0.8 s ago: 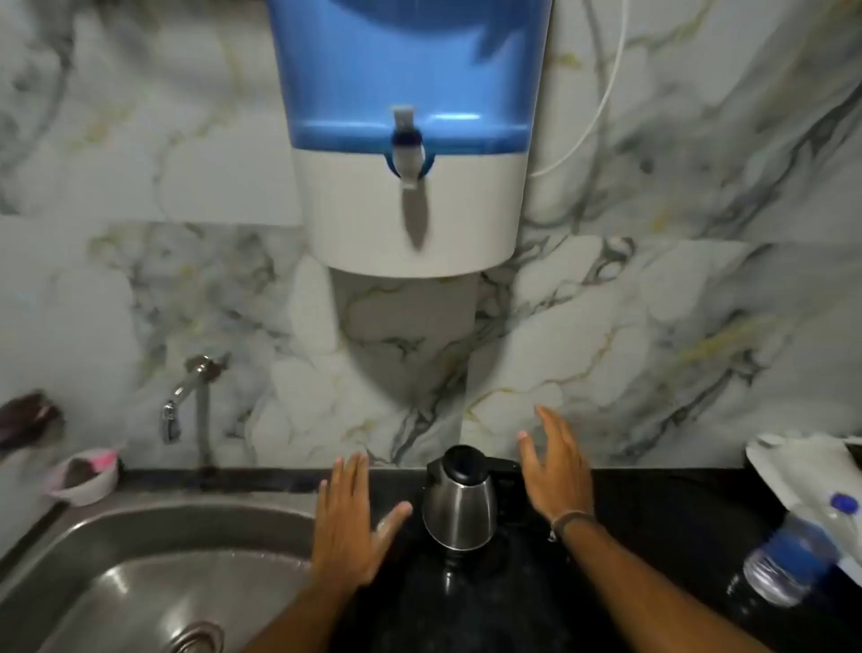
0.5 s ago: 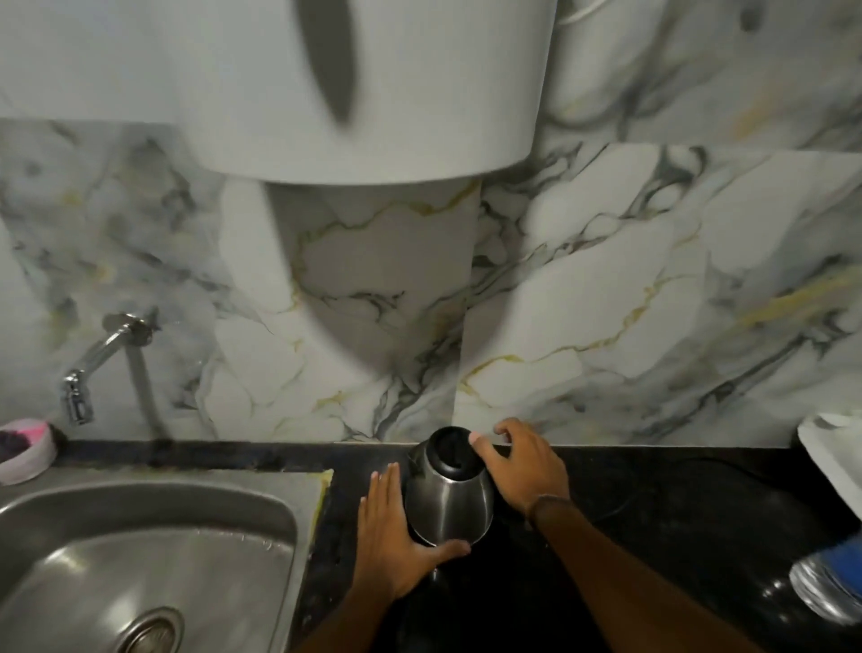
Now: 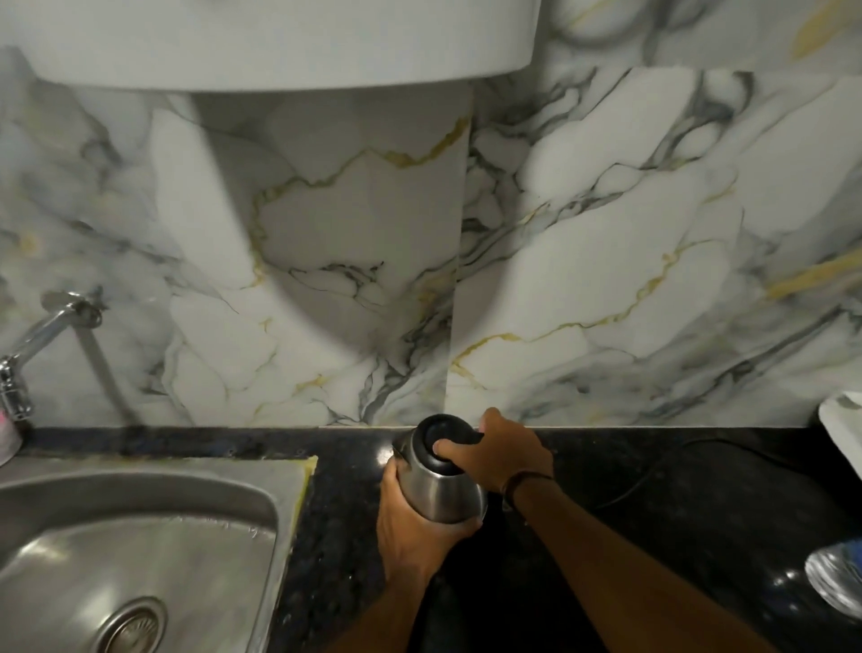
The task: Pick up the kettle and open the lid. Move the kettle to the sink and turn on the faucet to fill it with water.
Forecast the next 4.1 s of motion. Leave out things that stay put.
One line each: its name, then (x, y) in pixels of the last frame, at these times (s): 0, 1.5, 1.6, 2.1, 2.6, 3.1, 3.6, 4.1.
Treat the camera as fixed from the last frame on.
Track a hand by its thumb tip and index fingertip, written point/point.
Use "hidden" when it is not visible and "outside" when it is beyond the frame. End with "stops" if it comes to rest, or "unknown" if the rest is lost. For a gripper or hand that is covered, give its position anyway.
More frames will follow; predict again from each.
stainless steel kettle with black lid and handle: (442, 474) (40, 548) (55, 539) (24, 521) (17, 510) (29, 506) (24, 509) (39, 507)
chrome faucet handle: (13, 393) (13, 393) (13, 393) (24, 380) (18, 381) (30, 382) stops
left hand: (484, 527)/(407, 458) outside outside (34, 394)/(5, 418) (22, 400)/(16, 399) (28, 400)/(41, 395) stops
right hand: (433, 441)/(475, 434) (80, 447)/(54, 482) (92, 446)/(58, 478) (17, 450)/(53, 478) (44, 449)/(14, 471) (45, 442)/(32, 463) (35, 437)/(34, 460) (60, 438)/(49, 462)

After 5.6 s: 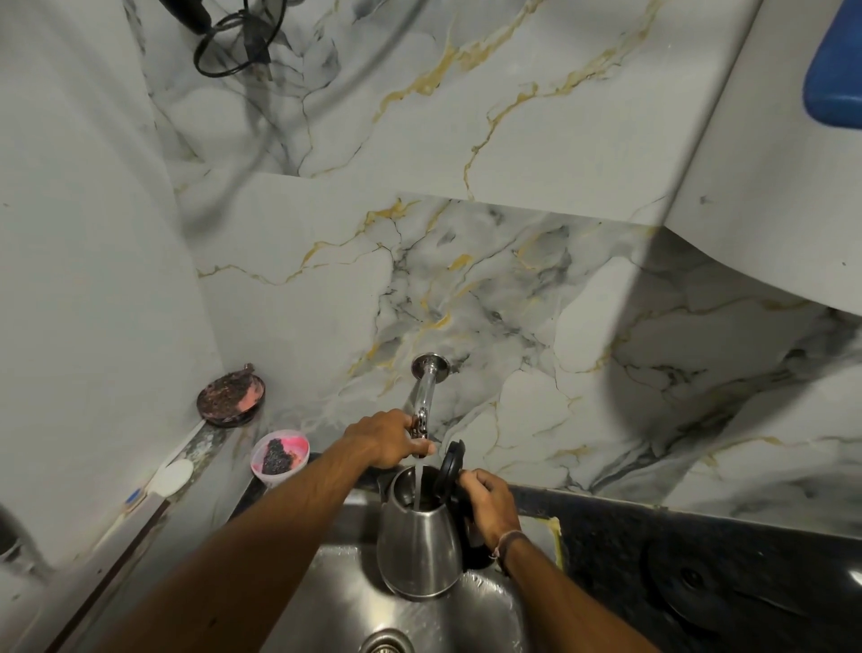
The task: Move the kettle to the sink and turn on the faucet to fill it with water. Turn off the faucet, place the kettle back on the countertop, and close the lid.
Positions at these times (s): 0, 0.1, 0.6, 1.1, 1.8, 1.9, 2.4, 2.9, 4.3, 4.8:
stainless steel kettle with black lid and handle: (422, 535) (422, 535) (420, 534) (421, 537) (422, 538) (422, 539) (422, 538) (426, 536) (715, 629) (770, 573)
left hand: (437, 448)/(418, 446) (438, 447)/(417, 444) (438, 447)/(417, 446) (437, 446)/(416, 445) (436, 447)/(415, 443) (437, 447)/(416, 443) (442, 441)/(405, 444) (403, 442)/(388, 445) outside/(635, 571) (824, 636)/(716, 535)
right hand: (456, 478)/(460, 496) (455, 476)/(460, 495) (454, 474)/(459, 496) (455, 478)/(460, 498) (454, 479)/(460, 500) (455, 477)/(460, 499) (455, 480)/(458, 501) (462, 483)/(466, 506) (742, 570)/(738, 594) (789, 518)/(797, 540)

